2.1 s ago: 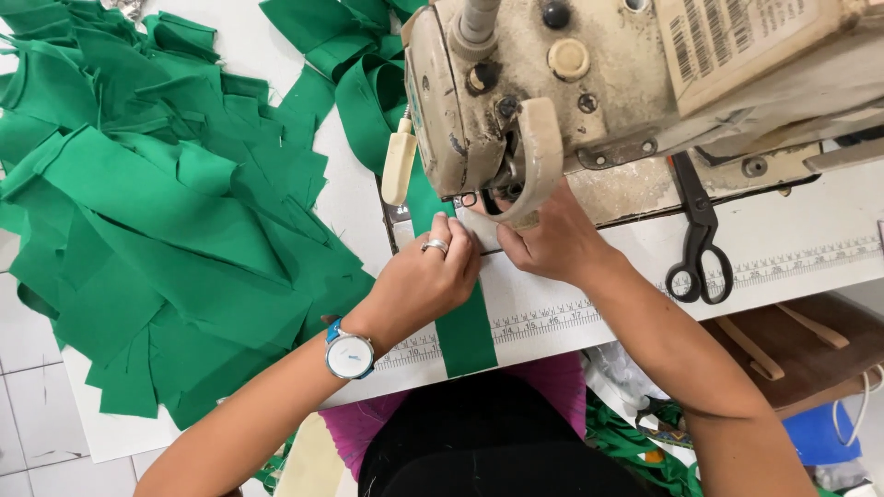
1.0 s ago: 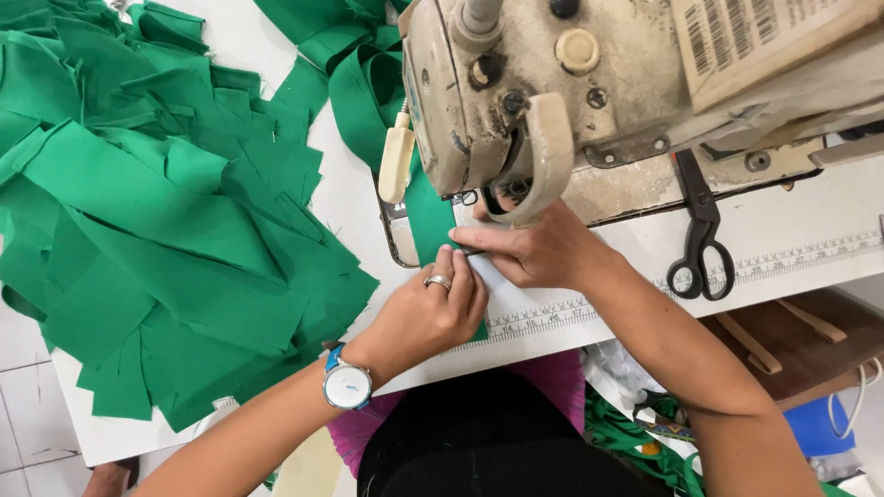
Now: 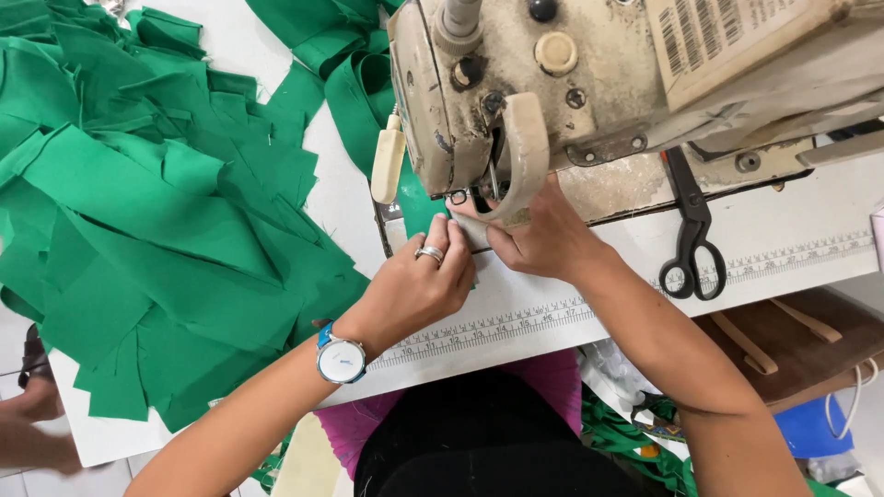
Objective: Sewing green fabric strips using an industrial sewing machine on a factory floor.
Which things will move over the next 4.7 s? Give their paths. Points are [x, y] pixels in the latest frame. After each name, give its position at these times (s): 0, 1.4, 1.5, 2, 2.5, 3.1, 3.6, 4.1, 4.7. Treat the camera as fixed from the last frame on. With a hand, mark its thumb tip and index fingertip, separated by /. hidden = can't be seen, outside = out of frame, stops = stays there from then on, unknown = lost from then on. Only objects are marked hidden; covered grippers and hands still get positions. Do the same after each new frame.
green fabric strip: [416, 197] [418, 195] [418, 191] [371, 121] [360, 111] [352, 114] stops
green fabric strip: [160, 207] [160, 207] [160, 207] [160, 207] [160, 207] [182, 206] [195, 316] [472, 341] [461, 303]
left hand: [457, 252]/[466, 243] [447, 278]/[455, 248] [448, 273]/[452, 241] [429, 234]/[438, 191] [412, 194]/[412, 179] [80, 152]/[60, 143] [247, 298]/[251, 280] [424, 301]/[426, 295] [418, 261]/[420, 272]
right hand: [474, 214]/[467, 206] [489, 230]/[437, 221] [486, 225]/[431, 213] [478, 217]/[451, 206] [493, 223]/[455, 199] [498, 216]/[477, 195] [462, 295]/[440, 250] [484, 337]/[471, 314] [486, 300]/[470, 285]

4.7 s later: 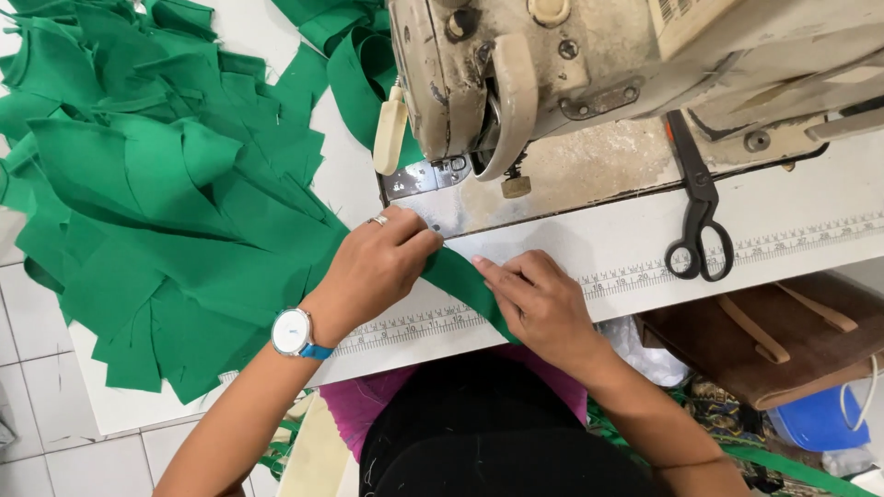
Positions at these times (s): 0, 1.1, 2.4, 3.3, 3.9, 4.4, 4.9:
green fabric strip: [467, 283] [467, 300] [459, 281] [459, 279] [453, 256] [449, 251] [444, 242]
left hand: [424, 241]/[426, 251] [441, 255]/[444, 213] [442, 213]/[434, 166] [450, 216]/[469, 197] [461, 243]/[471, 231] [464, 247]/[470, 235] [468, 267]/[471, 254]
right hand: [491, 278]/[475, 263] [453, 277]/[459, 254] [457, 227]/[446, 201] [498, 199]/[490, 185] [464, 160]/[474, 149] [475, 179]/[468, 175] [489, 203]/[444, 208]

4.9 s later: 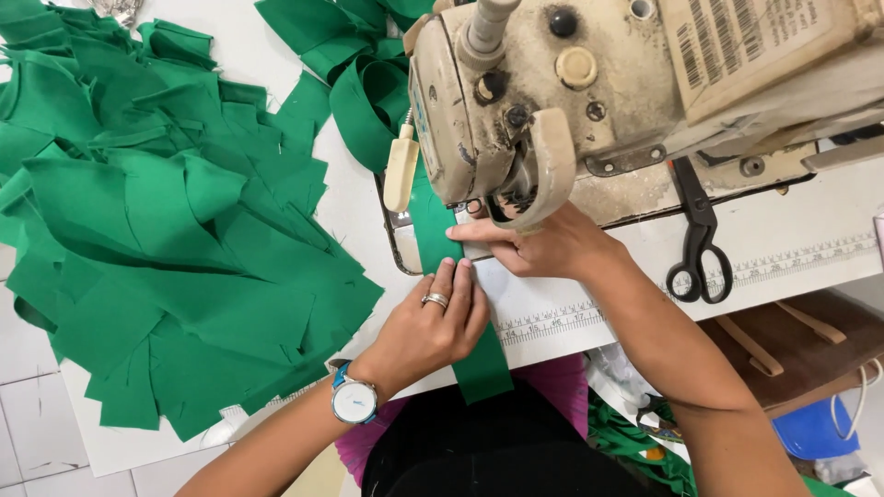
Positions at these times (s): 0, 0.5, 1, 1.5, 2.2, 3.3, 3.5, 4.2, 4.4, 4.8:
green fabric strip: [450, 269] [440, 242] [433, 217] [433, 223] [432, 222] [385, 137] [385, 134] [373, 121] stops
green fabric strip: [200, 282] [200, 282] [200, 282] [200, 282] [200, 282] [200, 282] [200, 282] [200, 282] [197, 275] [178, 270]
left hand: [476, 296]/[478, 282] [474, 281]/[476, 269] [465, 253]/[477, 238] [477, 290]/[480, 275] [475, 301]/[476, 286] [450, 241]/[454, 210] [440, 238]/[450, 203] [346, 181]/[345, 191] [48, 193]/[41, 171] [70, 206]/[67, 230]
right hand: [495, 231]/[450, 235] [496, 224]/[440, 219] [486, 221]/[487, 214] [499, 225]/[458, 231] [501, 224]/[448, 226] [503, 215]/[503, 215] [511, 216]/[513, 210] [517, 199]/[521, 149] [511, 194]/[505, 164] [489, 218]/[469, 207]

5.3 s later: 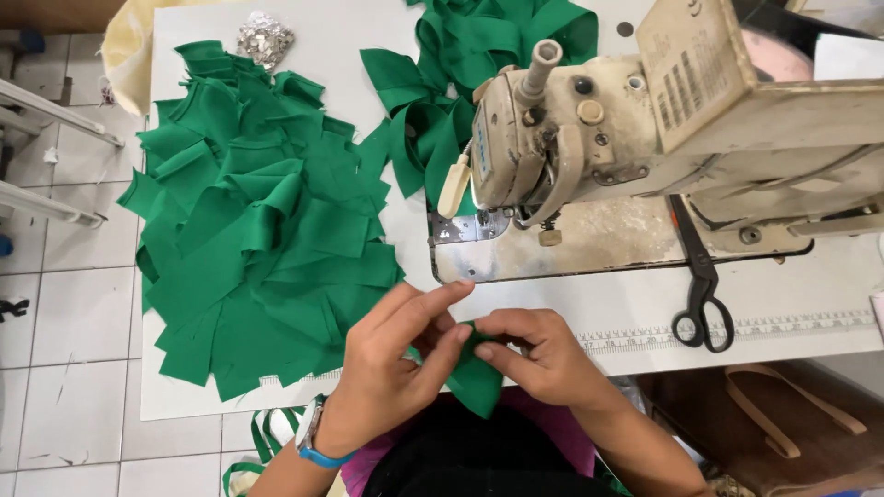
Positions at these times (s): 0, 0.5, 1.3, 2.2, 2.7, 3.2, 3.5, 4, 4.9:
green fabric strip: [475, 373] [483, 362] [485, 328] [470, 351] [472, 343] [466, 347] [466, 346] [475, 331] [482, 330]
left hand: [464, 326]/[470, 287] [470, 317]/[470, 316] [462, 281]/[464, 285] [479, 294]/[478, 262] [481, 287]/[484, 261] [482, 289]/[491, 277] [480, 283]/[491, 268] [484, 255]/[493, 237] [504, 262]/[508, 252]
right hand: [480, 349]/[471, 334] [510, 350]/[498, 341] [517, 317]/[505, 301] [486, 337]/[487, 309] [521, 264]/[487, 254] [516, 261]/[485, 251] [521, 256]/[484, 243] [541, 248]/[528, 245] [553, 249]/[558, 266]

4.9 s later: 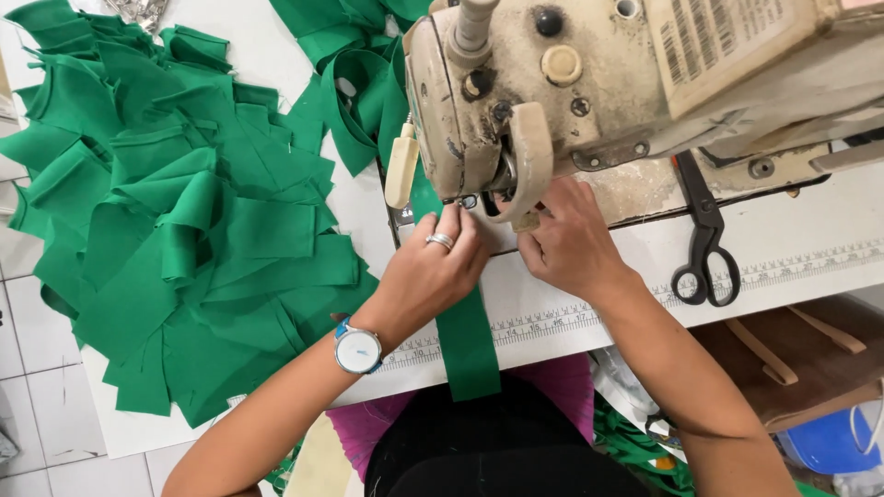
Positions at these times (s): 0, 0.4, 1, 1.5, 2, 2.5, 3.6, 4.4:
green fabric strip: [463, 306] [453, 278] [448, 267] [440, 230] [427, 206] [431, 222] [428, 201] [391, 130]
left hand: [475, 239]/[479, 227] [475, 286]/[477, 276] [476, 290]/[476, 277] [472, 248]/[468, 236] [473, 243]/[472, 226] [472, 286]/[474, 278] [459, 249]/[466, 235] [433, 221]/[428, 203]
right hand: [530, 217]/[538, 235] [505, 239]/[463, 221] [493, 255]/[457, 244] [494, 233]/[454, 213] [506, 228]/[473, 215] [495, 250]/[457, 237] [490, 233]/[442, 215] [503, 234]/[459, 210]

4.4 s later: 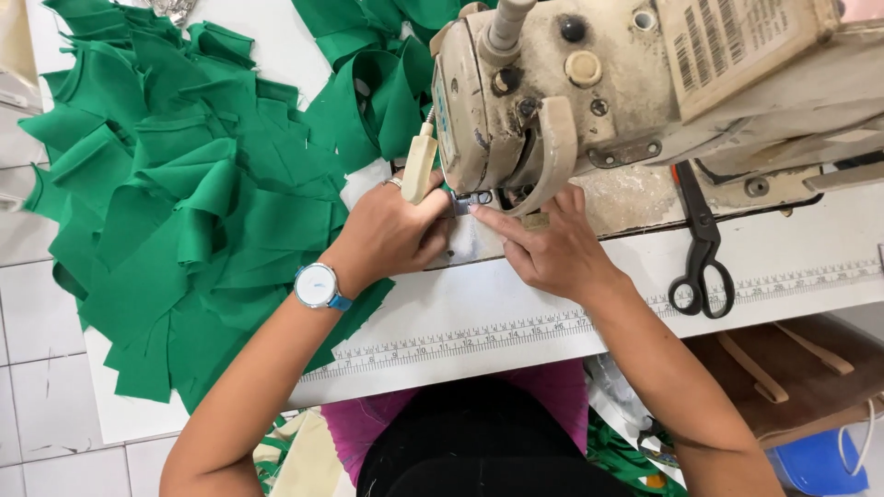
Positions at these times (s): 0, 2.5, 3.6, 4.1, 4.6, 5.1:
green fabric strip: [407, 131] [432, 184] [442, 193] [447, 194] [448, 199] [448, 203]
left hand: [442, 222]/[439, 203] [461, 262]/[452, 213] [471, 282]/[462, 221] [470, 280]/[464, 212] stops
right hand: [510, 236]/[469, 211] [864, 190]/[845, 167] [460, 198]/[483, 160] [463, 204]/[485, 189] [466, 197]/[485, 175] [487, 204]/[500, 176]

